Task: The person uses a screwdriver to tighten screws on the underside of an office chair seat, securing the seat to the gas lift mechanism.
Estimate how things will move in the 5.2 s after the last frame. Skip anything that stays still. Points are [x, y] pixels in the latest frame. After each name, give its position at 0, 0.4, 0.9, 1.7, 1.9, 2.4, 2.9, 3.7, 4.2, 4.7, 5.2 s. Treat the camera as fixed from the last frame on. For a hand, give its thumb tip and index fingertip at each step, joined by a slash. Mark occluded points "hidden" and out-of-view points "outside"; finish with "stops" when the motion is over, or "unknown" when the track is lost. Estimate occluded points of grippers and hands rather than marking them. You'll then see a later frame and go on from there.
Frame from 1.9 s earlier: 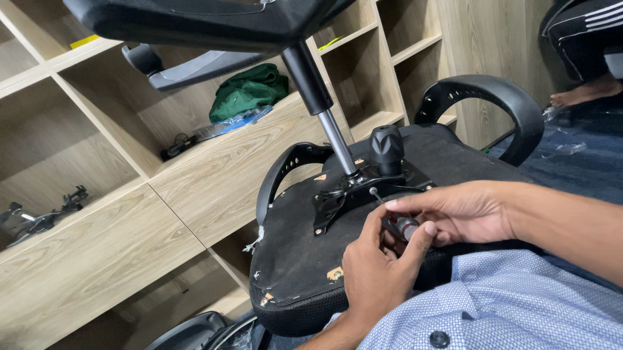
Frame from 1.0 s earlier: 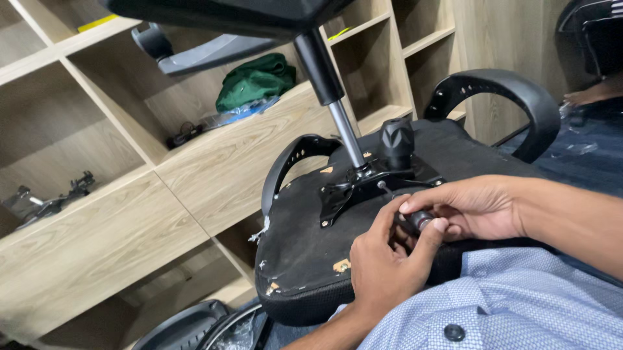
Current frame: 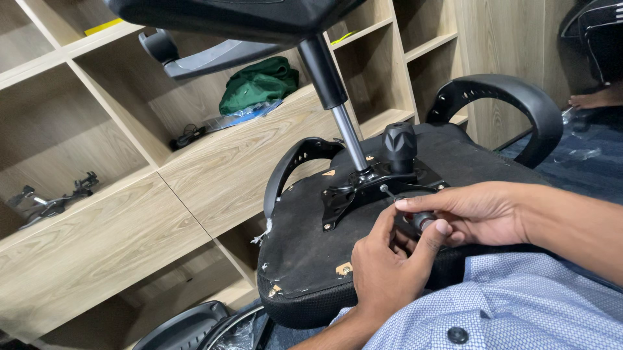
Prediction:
red and black screwdriver: [411, 213] [411, 213] [412, 213] [412, 210] [411, 207] [412, 208] [411, 207] [413, 207] [415, 183] [446, 114] [445, 109]
left hand: [444, 226]/[414, 211] [444, 226]/[412, 205] [446, 226]/[413, 209] [443, 223]/[408, 205] [442, 217]/[408, 199] [439, 218]/[407, 202] [438, 218]/[406, 201] [434, 218]/[403, 199] [388, 204]/[388, 198] [403, 198]/[401, 177] [433, 186]/[436, 171]
right hand: [403, 201]/[409, 219] [406, 204]/[410, 221] [404, 201]/[407, 220] [399, 200]/[405, 215] [402, 189]/[408, 213] [410, 193]/[417, 206] [411, 194]/[407, 210] [403, 185]/[400, 208] [422, 178]/[400, 177] [432, 109]/[440, 122] [424, 103]/[442, 120]

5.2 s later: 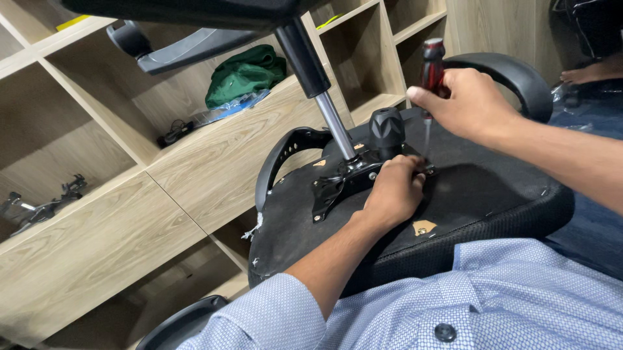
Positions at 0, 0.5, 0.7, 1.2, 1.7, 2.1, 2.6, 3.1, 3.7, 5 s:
red and black screwdriver: [430, 97] [425, 132] [418, 135] [418, 119] [408, 113] [401, 118] [398, 121] [400, 126] [403, 126] [409, 133]
black office chair: [356, 167] [358, 171] [361, 169] [345, 179] [349, 169] [352, 174] stops
left hand: [422, 175]/[425, 160] [439, 179]/[423, 187] [441, 175]/[426, 182] [401, 189]/[394, 182] [405, 177]/[406, 159] [417, 173]/[416, 170] [421, 179]/[415, 176] [423, 180]/[418, 178] [426, 185]/[415, 176] [431, 182]/[423, 176]
right hand: [408, 93]/[428, 109] [402, 115]/[411, 131] [398, 116]/[405, 127] [406, 98]/[410, 118] [393, 81]/[396, 107] [383, 94]/[388, 117] [374, 102]/[389, 73] [372, 92]/[377, 68] [370, 102]/[377, 77] [389, 97]/[385, 76]

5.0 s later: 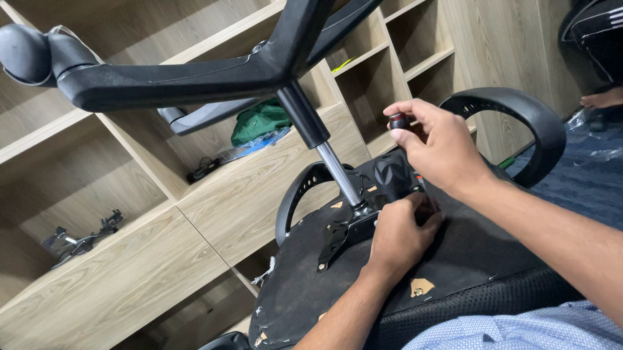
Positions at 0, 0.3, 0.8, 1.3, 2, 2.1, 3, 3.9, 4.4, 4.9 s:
right hand: [394, 135]/[390, 114] [389, 134]/[394, 113] [402, 129]/[400, 116] [396, 128]/[390, 116] [376, 142]/[384, 123] [384, 134]/[390, 118] [387, 129]/[386, 117] [388, 124]/[392, 115] [378, 128]/[387, 117] [381, 129]/[389, 117]

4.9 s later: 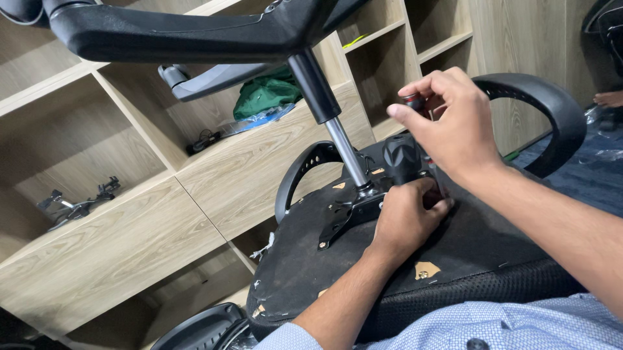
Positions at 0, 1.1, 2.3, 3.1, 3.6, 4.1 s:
left hand: [449, 204]/[440, 198] [448, 202]/[441, 196] [443, 181]/[438, 176] [450, 190]/[441, 191] [453, 193]/[439, 200] [453, 193]/[447, 191]
right hand: [397, 109]/[407, 97] [398, 98]/[409, 92] [408, 95]/[403, 90] [389, 112]/[397, 105] [407, 103]/[405, 99] [411, 95]/[402, 94]

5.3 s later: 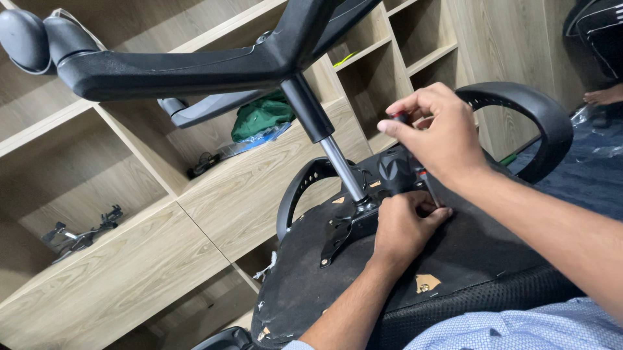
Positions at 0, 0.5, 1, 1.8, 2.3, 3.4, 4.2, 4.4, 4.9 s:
right hand: [384, 124]/[393, 113] [391, 123]/[397, 120] [395, 127]/[388, 123] [403, 126]/[393, 122] [402, 125]/[397, 119] [388, 130]/[400, 120] [396, 119]/[394, 112] [397, 117]/[395, 111] [390, 122]/[386, 115]

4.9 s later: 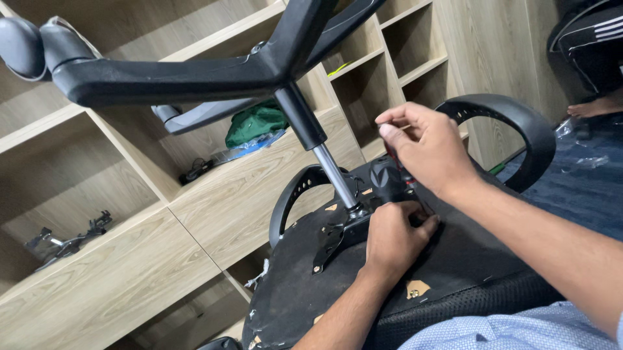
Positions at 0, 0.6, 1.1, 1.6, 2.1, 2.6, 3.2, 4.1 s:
left hand: [435, 221]/[427, 215] [436, 221]/[426, 222] [436, 222]/[427, 223] [438, 220]/[426, 221] [435, 220]/[427, 223] [416, 213]/[421, 210] [400, 219]/[415, 195] [402, 222]/[412, 197]
right hand: [381, 130]/[377, 123] [373, 130]/[369, 125] [379, 127]/[374, 121] [375, 133]/[373, 128] [386, 124]/[385, 118] stops

